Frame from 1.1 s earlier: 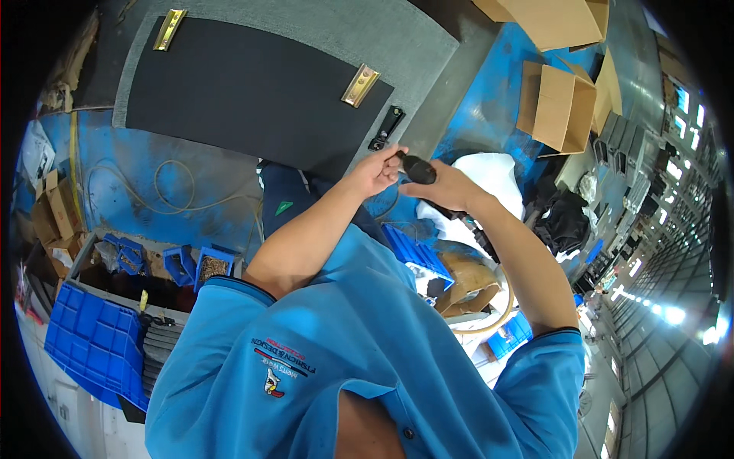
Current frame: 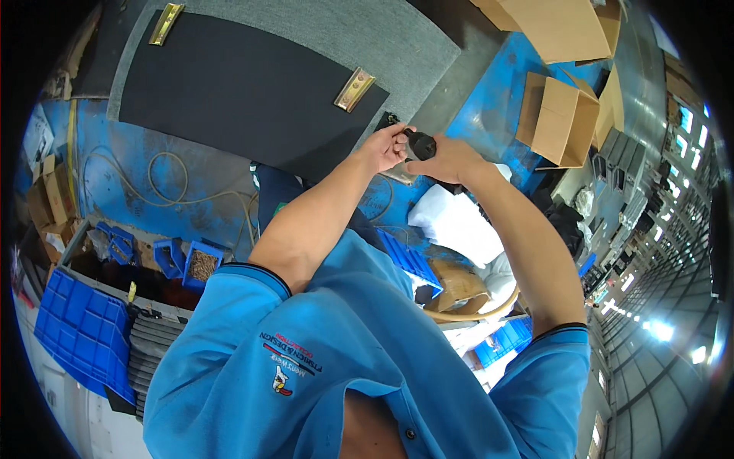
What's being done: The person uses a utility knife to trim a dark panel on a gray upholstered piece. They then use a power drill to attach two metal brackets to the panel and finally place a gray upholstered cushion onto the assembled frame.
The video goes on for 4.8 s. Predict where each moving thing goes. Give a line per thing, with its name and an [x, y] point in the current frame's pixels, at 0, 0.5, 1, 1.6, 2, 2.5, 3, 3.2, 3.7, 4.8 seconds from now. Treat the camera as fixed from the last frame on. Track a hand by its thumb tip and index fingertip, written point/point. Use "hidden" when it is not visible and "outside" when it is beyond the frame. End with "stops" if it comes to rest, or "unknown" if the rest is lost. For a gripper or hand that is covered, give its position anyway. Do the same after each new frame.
gray upholstered hollow piece with dark panel: [275, 69] [275, 69] [275, 69] [278, 44] [252, 16] [246, 45] [268, 39] [168, 24] hidden [112, 12]
black pneumatic screwdriver: [429, 154] [420, 140] [446, 201] [338, 303] [395, 243] [418, 141] hidden hidden hidden hidden
left hand: [403, 120]/[410, 127] [403, 123]/[410, 138] [360, 52]/[359, 48] outside [157, 41]/outside [124, 75]/[161, 32] [151, 91]/[174, 33] unknown
right hand: [411, 172]/[437, 150] [415, 168]/[433, 147] [417, 205]/[424, 213] [340, 278]/[326, 291] [374, 227]/[374, 235] [388, 138]/[395, 146] [384, 138]/[392, 139] [379, 149]/[386, 147] [64, 89]/[71, 74] unknown

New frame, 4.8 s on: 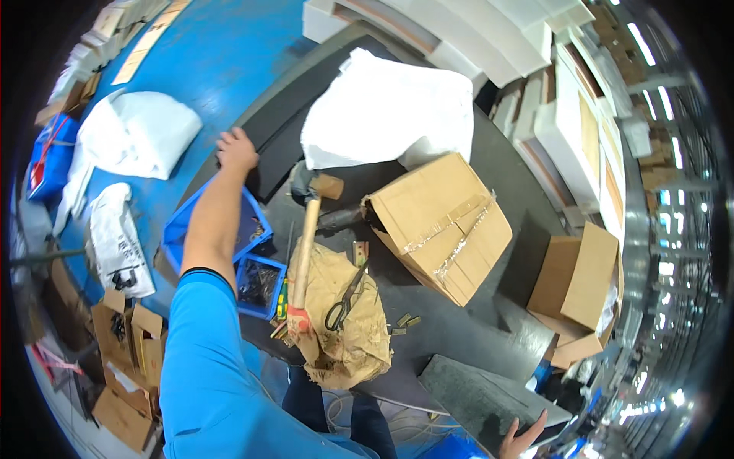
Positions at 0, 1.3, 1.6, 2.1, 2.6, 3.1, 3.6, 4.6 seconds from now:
gray upholstered hollow piece with dark panel: [487, 404] [537, 458] [537, 458] [537, 431] [537, 432] [547, 426] [541, 432] [524, 416]
long black strip panel: [278, 106] [559, 453] outside outside [553, 426] [532, 428] [539, 424] [538, 425]
left hand: [248, 155]/[230, 131] outside outside [512, 433]/[519, 423] [526, 436]/[523, 425] [511, 452]/[517, 446] [522, 431]/[540, 419] [525, 428]/[514, 408]
right hand: [515, 416]/[545, 409] outside outside outside [545, 458]/outside [563, 432]/[563, 432] [559, 424]/[558, 425] [550, 423]/[552, 419]

